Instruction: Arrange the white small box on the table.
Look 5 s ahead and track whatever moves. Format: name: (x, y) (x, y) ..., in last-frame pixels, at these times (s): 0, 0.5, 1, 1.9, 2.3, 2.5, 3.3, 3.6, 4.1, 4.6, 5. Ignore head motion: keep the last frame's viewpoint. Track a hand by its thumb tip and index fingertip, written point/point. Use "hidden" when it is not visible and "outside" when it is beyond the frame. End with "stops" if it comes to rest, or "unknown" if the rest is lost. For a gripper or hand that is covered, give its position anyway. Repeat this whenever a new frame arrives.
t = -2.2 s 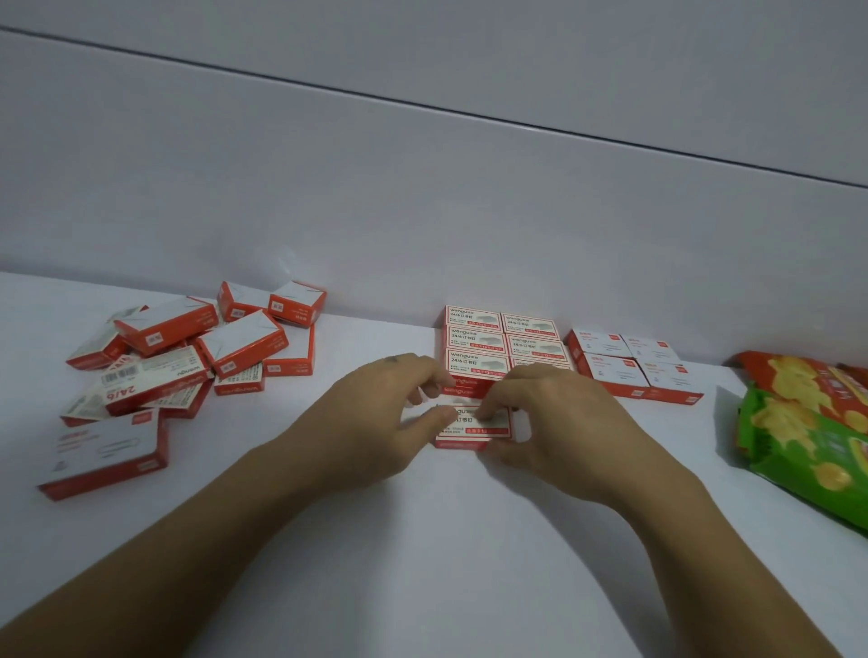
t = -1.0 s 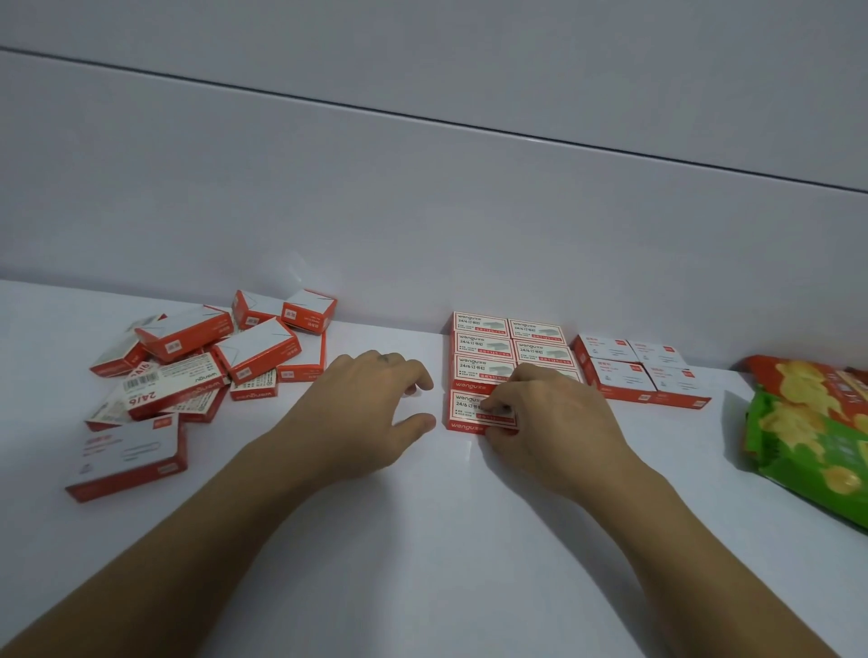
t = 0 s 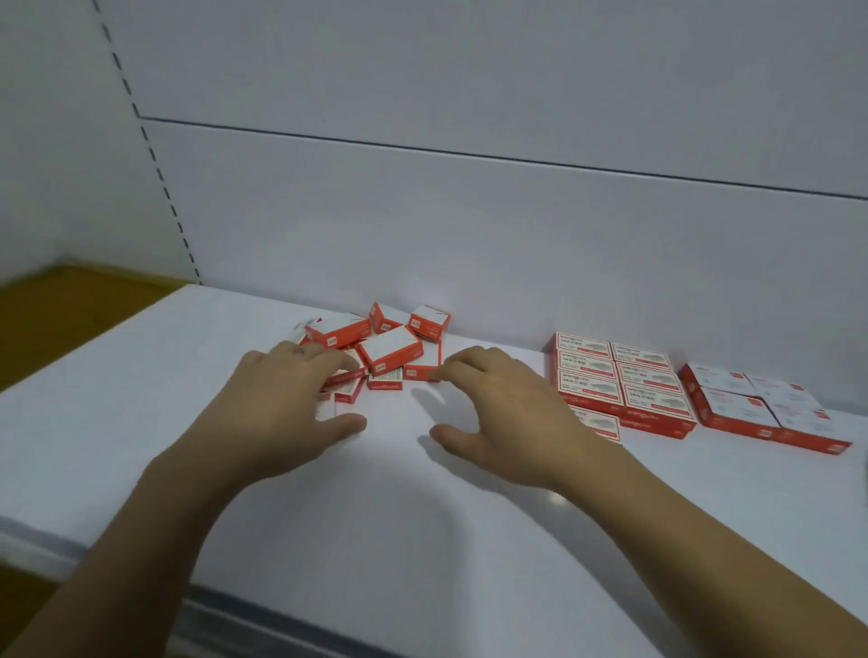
small white box with red sides: (325, 407) (306, 420) (507, 356) (777, 444) (759, 445) stops
small white box with red sides: (389, 349) (389, 349) (389, 349) (389, 349) (389, 349) (389, 349) (389, 348) (389, 348) (384, 350) (500, 348) (589, 359)
left hand: (373, 414)/(360, 353) (308, 433)/(308, 393) (488, 383)/(492, 323) (635, 418)/(642, 369) (620, 429)/(623, 393) (620, 428)/(626, 392) (447, 367)/(439, 315) (344, 382)/(328, 327) (341, 389)/(321, 332) (489, 379)/(478, 305) (588, 390)/(574, 347)
right hand: (426, 426)/(422, 365) (380, 432)/(372, 369) (504, 393)/(506, 315) (781, 470)/(766, 422) (748, 459)/(751, 424) (743, 453)/(747, 425) (498, 365)/(500, 306) (408, 371)/(401, 324) (388, 372)/(383, 331) (508, 363)/(498, 313) (600, 392)/(596, 357)

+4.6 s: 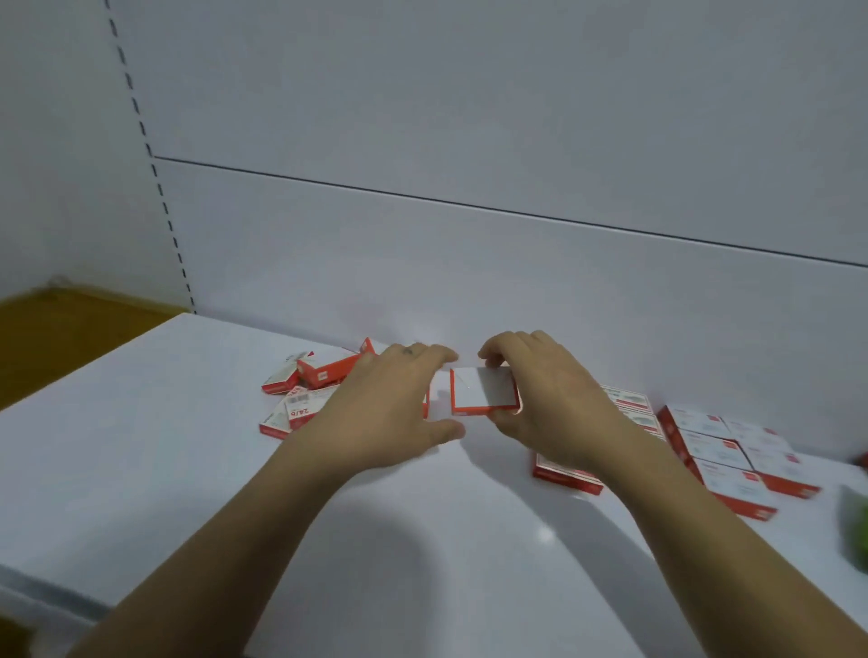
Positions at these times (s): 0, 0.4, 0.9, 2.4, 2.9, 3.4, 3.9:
small white box with red sides: (483, 389) (570, 401) (538, 421) (717, 413) (702, 411) (691, 409) (691, 409)
left hand: (471, 419)/(463, 347) (566, 432)/(553, 390) (556, 463)/(539, 406) (634, 442)/(622, 392) (615, 454)/(608, 410) (574, 418)/(563, 373) (420, 380)/(413, 339)
right hand: (490, 404)/(482, 355) (578, 434)/(574, 399) (567, 428)/(535, 423) (739, 437)/(708, 402) (717, 423)/(698, 406) (646, 408)/(647, 368) (465, 394)/(468, 354)

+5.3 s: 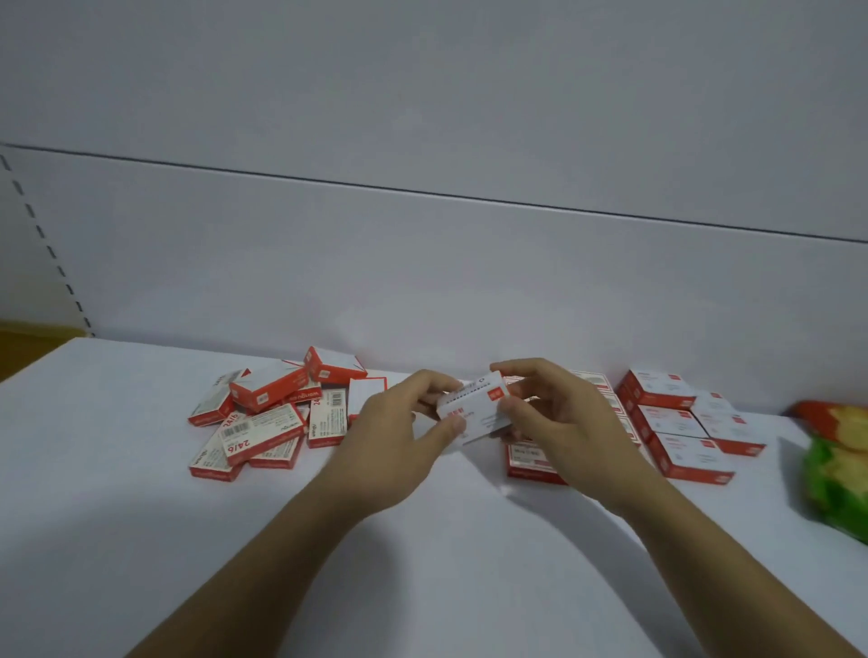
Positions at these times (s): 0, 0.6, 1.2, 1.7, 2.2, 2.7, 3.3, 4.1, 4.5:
small white box with red sides: (475, 407) (482, 415) (635, 372) (725, 393) (713, 392) stops
small white box with red sides: (366, 396) (366, 396) (366, 396) (366, 396) (366, 396) (366, 399) (366, 403) (512, 407) (525, 415)
left hand: (465, 420)/(463, 389) (459, 406)/(459, 393) (530, 438)/(521, 390) (537, 474)/(535, 435) (528, 469)/(525, 423) (424, 381)/(417, 348) (338, 350)/(341, 322) (500, 435)/(498, 386) (513, 442)/(510, 388)
right hand: (505, 400)/(492, 375) (493, 457)/(489, 390) (655, 390)/(638, 352) (738, 411)/(726, 380) (723, 403)/(701, 375) (474, 374)/(471, 320) (350, 427)/(361, 384) (543, 388)/(508, 388) (520, 433)/(526, 368)

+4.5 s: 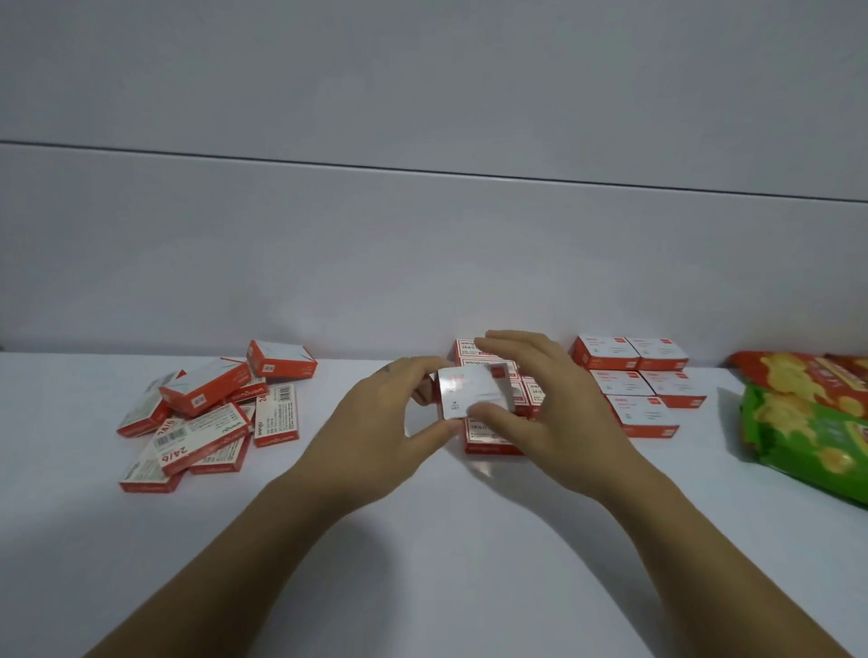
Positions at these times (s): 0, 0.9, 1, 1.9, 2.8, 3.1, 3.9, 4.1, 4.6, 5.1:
small white box with red sides: (473, 391) (628, 379) stops
small white box with red sides: (205, 385) (205, 385) (205, 385) (205, 385) (225, 368) (232, 362) (433, 357) (425, 357) (466, 394) (463, 380)
left hand: (465, 419)/(459, 365) (545, 571)/(551, 485) (551, 590)/(555, 490) (519, 509)/(520, 469) (261, 366)/(210, 343) (250, 358)/(218, 337) (427, 373)/(418, 351) (417, 357)/(423, 343) (479, 412)/(456, 362) (446, 411)/(446, 347)
right hand: (471, 409)/(473, 343) (631, 394)/(616, 367) (632, 389)/(615, 366) (620, 382)/(610, 331) (423, 447)/(410, 398) (416, 438)/(403, 386) (448, 374)/(449, 356) (441, 375)/(447, 373) (494, 383)/(487, 358) (478, 422)/(486, 346)

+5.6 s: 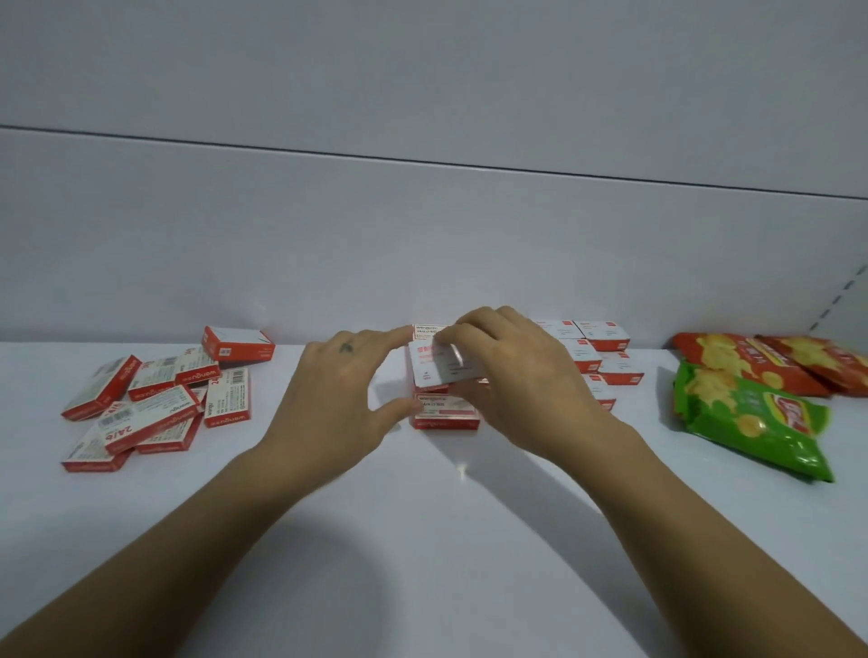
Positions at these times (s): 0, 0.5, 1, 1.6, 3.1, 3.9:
small white box with red sides: (445, 362) (643, 334) (620, 354) hidden (627, 349) (627, 349)
red and cream staple box: (148, 418) (148, 418) (148, 418) (148, 418) (405, 317) (482, 339)
left hand: (419, 404)/(410, 328) (486, 396)/(476, 350) (513, 405)/(501, 379) (559, 485)/(545, 451) (408, 343)/(395, 296) (468, 363)/(461, 316)
right hand: (453, 380)/(442, 339) (643, 350)/(626, 316) (622, 363)/(610, 341) (586, 330)/(570, 292) (440, 300)/(435, 289) (506, 350)/(512, 317)

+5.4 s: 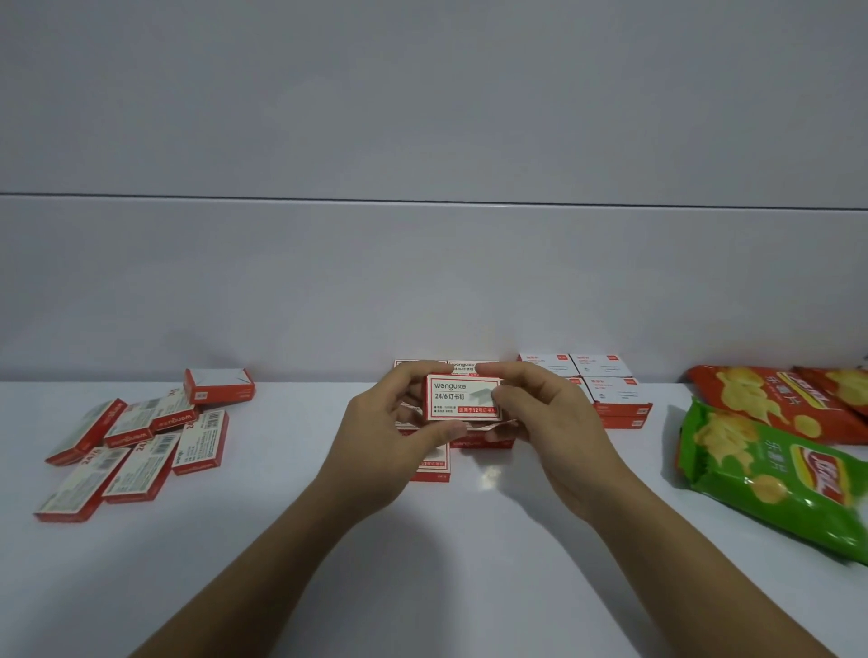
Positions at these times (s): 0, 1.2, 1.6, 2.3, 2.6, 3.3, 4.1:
red and cream staple box: (464, 397) (480, 460) stops
red and cream staple box: (201, 441) (201, 441) (201, 441) (201, 441) (201, 441) (253, 448) (458, 412)
left hand: (464, 424)/(454, 371) (433, 474)/(429, 458) (435, 476)/(433, 455) (203, 481)/(173, 427) (111, 524)/(71, 472) (208, 474)/(183, 409) (457, 441)/(440, 403)
right hand: (494, 393)/(474, 376) (502, 477)/(494, 467) (492, 470)/(494, 476) (247, 470)/(242, 410) (166, 504)/(178, 441) (258, 459)/(246, 422) (473, 424)/(463, 378)

